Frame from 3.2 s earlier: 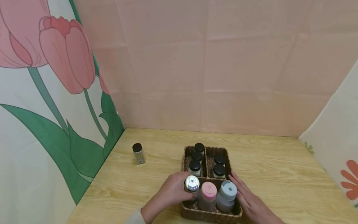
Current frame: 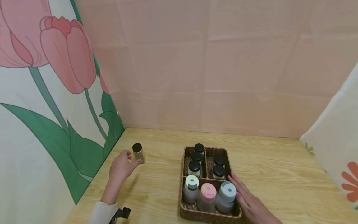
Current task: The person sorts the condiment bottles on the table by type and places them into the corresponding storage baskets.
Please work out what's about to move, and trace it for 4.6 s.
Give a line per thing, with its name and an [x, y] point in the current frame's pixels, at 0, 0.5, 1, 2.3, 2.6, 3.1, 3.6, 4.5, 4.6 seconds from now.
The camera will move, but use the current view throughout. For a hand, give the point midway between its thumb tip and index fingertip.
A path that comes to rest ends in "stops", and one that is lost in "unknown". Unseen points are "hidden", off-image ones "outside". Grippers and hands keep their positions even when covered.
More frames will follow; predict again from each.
glass spice jar with black lid: [139, 154] [139, 154] [138, 154] [138, 154] [138, 153] [145, 148] [156, 144] [179, 135] [181, 134]
left hand: [145, 156] [145, 151] [146, 151] [147, 151] [148, 150] [156, 146] [167, 141] [191, 133] [192, 132]

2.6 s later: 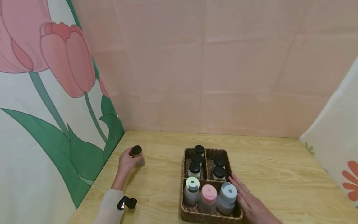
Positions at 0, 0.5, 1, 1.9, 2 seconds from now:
glass spice jar with black lid: [138, 156] [145, 150] [156, 146] [178, 137] [181, 136]
left hand: [148, 153] [156, 148] [167, 143] [191, 134] [192, 133]

